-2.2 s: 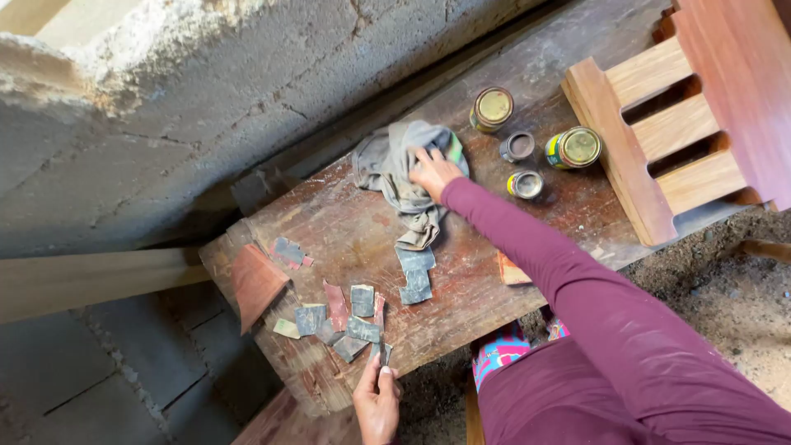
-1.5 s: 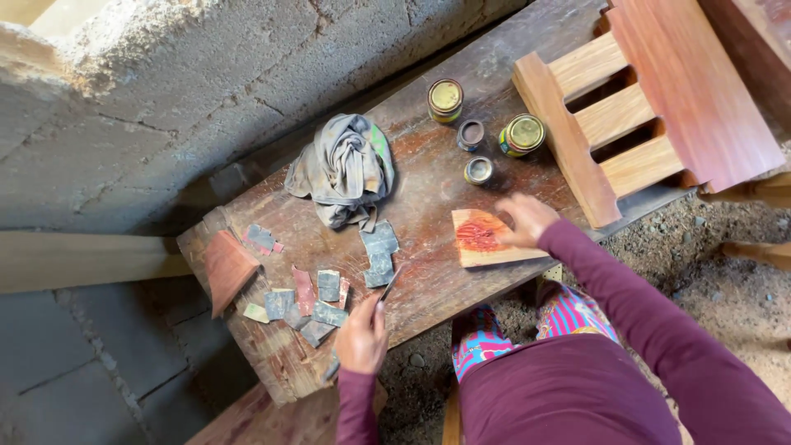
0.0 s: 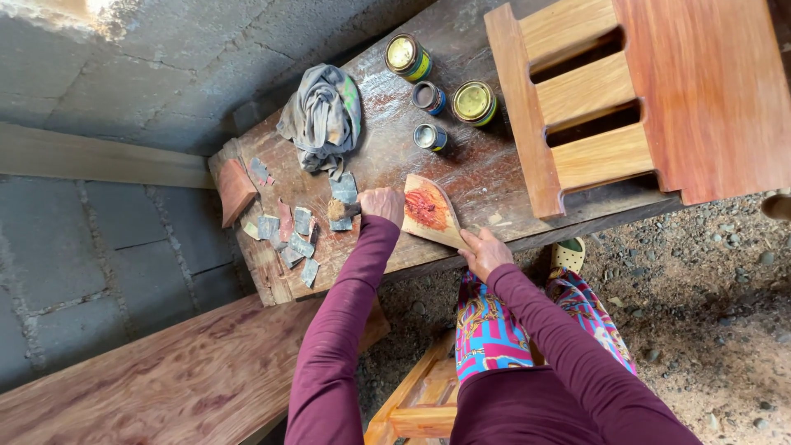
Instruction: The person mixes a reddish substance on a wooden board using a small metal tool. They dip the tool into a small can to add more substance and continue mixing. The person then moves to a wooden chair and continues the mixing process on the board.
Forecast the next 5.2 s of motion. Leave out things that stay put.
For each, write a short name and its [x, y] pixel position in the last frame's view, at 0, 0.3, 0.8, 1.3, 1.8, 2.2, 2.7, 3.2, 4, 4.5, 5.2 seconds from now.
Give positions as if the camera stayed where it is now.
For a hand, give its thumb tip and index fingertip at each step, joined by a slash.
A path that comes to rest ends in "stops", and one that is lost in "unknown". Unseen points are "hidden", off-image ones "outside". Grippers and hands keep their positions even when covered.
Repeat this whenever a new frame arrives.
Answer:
small metal tool with dark handle: [368, 205] [372, 213] [371, 224] [370, 222] [361, 223] [371, 221] [361, 218] [376, 219] [374, 220] [380, 208] [369, 218]
left hand: [391, 198]/[390, 201] [403, 203]/[397, 211] [406, 212]/[401, 223] [395, 211]/[397, 221] [390, 208]/[391, 220] [398, 208]/[396, 217] [385, 202]/[384, 212] [400, 204]/[399, 217] [405, 208]/[401, 220] [412, 197]/[408, 209] [392, 216]/[391, 212]

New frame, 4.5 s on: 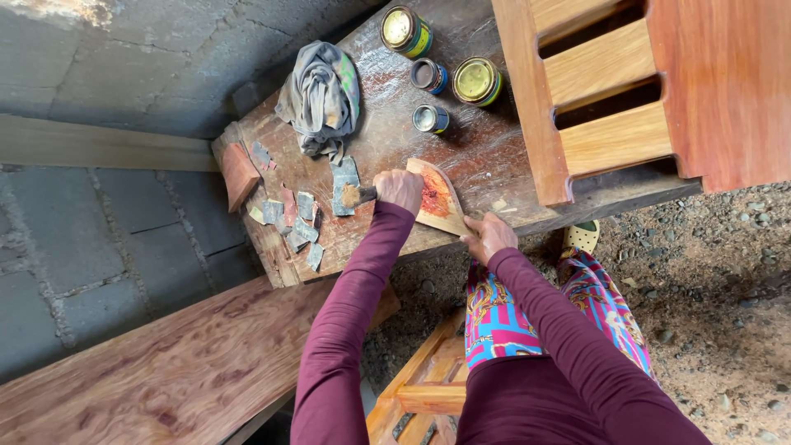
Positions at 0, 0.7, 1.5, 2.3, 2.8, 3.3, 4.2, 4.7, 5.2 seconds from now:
small metal tool with dark handle: [377, 192] [366, 202] [365, 205] [344, 215] [362, 229] [370, 224] [371, 226] [360, 216] [374, 213]
curved wooden mixing board with red stain: [436, 199] [429, 195] [409, 195] [402, 203] [395, 202] [396, 200] stops
left hand: [409, 179]/[406, 191] [389, 199]/[389, 195] [395, 199]/[391, 195] [354, 218]/[372, 201] [367, 229]/[379, 215] [369, 230]/[379, 215] [369, 229]/[382, 215] [365, 218]/[375, 201] [369, 228]/[384, 207]
right hand: [463, 240]/[464, 218] [459, 237]/[461, 215] [446, 233]/[451, 214] [447, 231]/[453, 213] [443, 233]/[451, 215] [446, 231]/[453, 213] [447, 230]/[455, 211] [444, 232]/[453, 205] [437, 229]/[454, 197]

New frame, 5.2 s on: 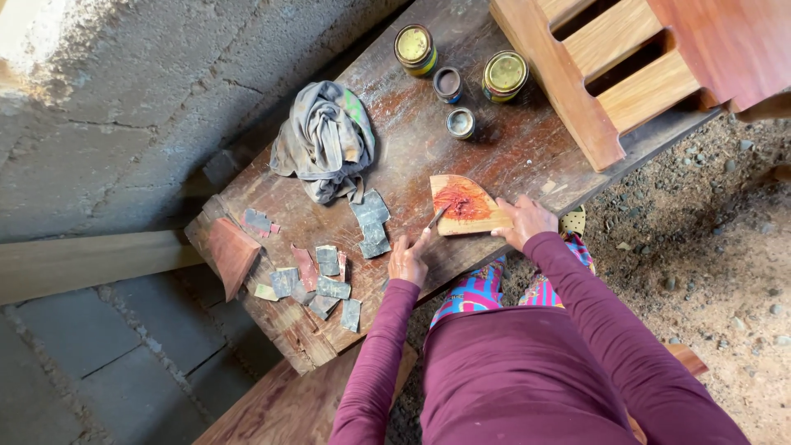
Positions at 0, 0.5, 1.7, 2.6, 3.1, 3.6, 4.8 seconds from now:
small metal tool with dark handle: [418, 240] [402, 256] [416, 213] [415, 200] [328, 205] [329, 215] [343, 201]
curved wooden mixing board with red stain: [466, 206] [466, 206] [479, 195] stops
small silver can with yellow label: [461, 125] [461, 125] [462, 157] [461, 157] [472, 136] stops
small round metal lid: [460, 121] [460, 121] [459, 153] [458, 153] [469, 129] stops
grey rag with green patch: [325, 141] [325, 141] [325, 141] [325, 141] [325, 141] [334, 127] [341, 122]
left hand: [415, 258]/[429, 230] [409, 264]/[419, 237] [419, 213]/[416, 204] [428, 191]/[422, 183] [330, 202]/[322, 187] [328, 218]/[325, 210] [345, 207]/[338, 193]
right hand: [494, 235]/[499, 201] [493, 231]/[497, 199] [468, 175]/[454, 148] [467, 173]/[455, 145] [405, 164]/[408, 151] [350, 158]/[340, 152] [342, 156]/[356, 160]

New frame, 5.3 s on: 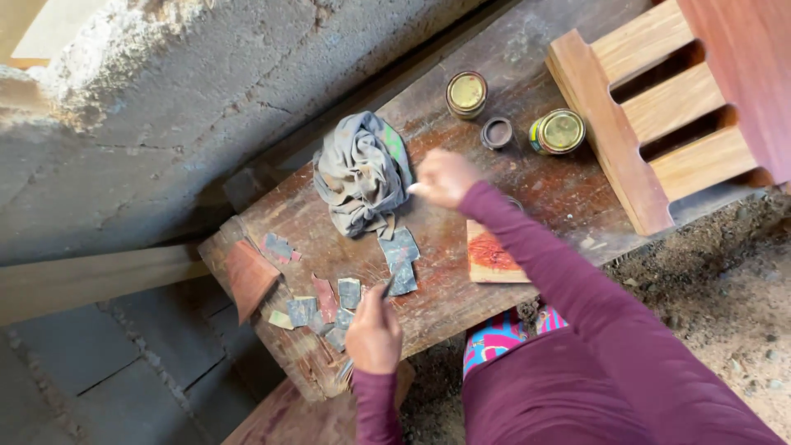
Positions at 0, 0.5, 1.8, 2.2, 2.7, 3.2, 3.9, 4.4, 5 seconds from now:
small metal tool with dark handle: [376, 309] [452, 253] [447, 258] [449, 247] [445, 253] [457, 257] [454, 256] [476, 257] [479, 262]
small silver can with yellow label: [513, 208] [510, 218] [502, 224] [503, 220] [511, 220] [515, 222] [513, 224] [516, 230] [526, 225]
small round metal lid: [513, 204] [513, 217] [504, 224] [507, 220] [555, 220] [562, 221] [572, 223] stops
left hand: [383, 302]/[379, 284] [461, 255]/[461, 232] [462, 253]/[463, 235] [453, 252]/[460, 237] [456, 254]/[459, 233] [483, 248]/[477, 240] [480, 244]/[478, 241] [482, 257]/[481, 253] [483, 269]/[480, 260]
right hand: [412, 190]/[430, 186] [504, 234]/[504, 197] [505, 236]/[500, 206] [503, 233]/[500, 211] [556, 214]/[563, 202] [510, 237]/[506, 198] [513, 235]/[503, 204] [510, 236]/[504, 210] [514, 235]/[514, 203]

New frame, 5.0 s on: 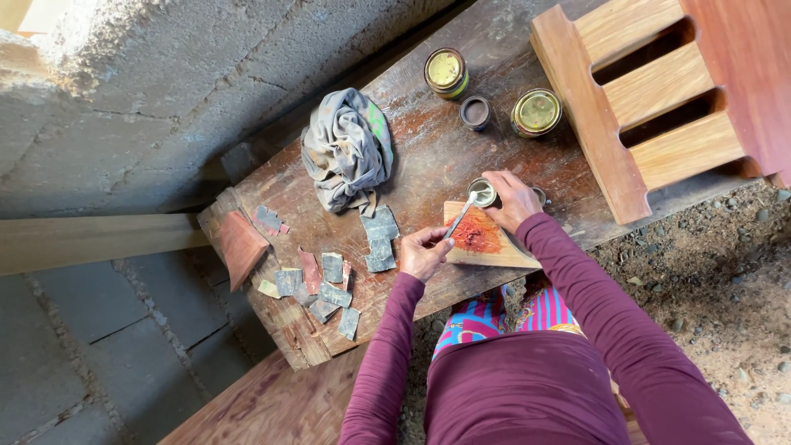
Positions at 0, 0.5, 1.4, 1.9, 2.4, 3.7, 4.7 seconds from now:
small metal tool with dark handle: [447, 232] [440, 251] [444, 258] [445, 260] [443, 259] [434, 261] [424, 262]
curved wooden mixing board with red stain: [481, 240] [481, 240] [481, 240] [481, 240] [481, 240] [460, 240] [462, 245]
small round metal lid: [539, 197] [532, 197] [538, 186] [480, 182] [474, 186] [488, 169] [488, 169]
left hand: [451, 239]/[450, 230] [438, 263]/[438, 251] [444, 272]/[447, 253] [441, 269]/[446, 255] [438, 270]/[445, 251] [433, 275]/[441, 250] [425, 271]/[429, 250]
right hand: [483, 207]/[484, 174] [535, 203]/[535, 165] [531, 197]/[535, 170] [484, 196]/[480, 176] [467, 210]/[463, 166] [480, 276]/[496, 239] [480, 273]/[495, 240]

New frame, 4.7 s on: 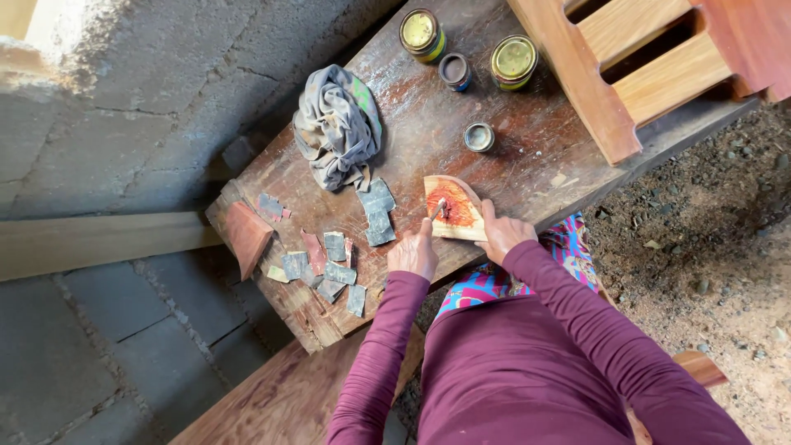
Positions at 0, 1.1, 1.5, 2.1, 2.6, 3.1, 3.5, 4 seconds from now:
small metal tool with dark handle: [421, 235] [389, 252] [403, 241] [403, 247] [399, 247] [411, 238] [411, 251] [416, 247]
left hand: [423, 243]/[425, 223] [410, 234]/[409, 229] [417, 230]/[413, 229] [415, 233]/[412, 233] [414, 236]/[412, 238] [414, 247]/[422, 223] [413, 263]/[419, 236] [415, 264]/[420, 239]
right hand: [478, 242]/[489, 207] [454, 245]/[470, 232] [452, 243]/[472, 233] [454, 242]/[473, 233] [455, 242]/[475, 232] [460, 240]/[472, 232] stops

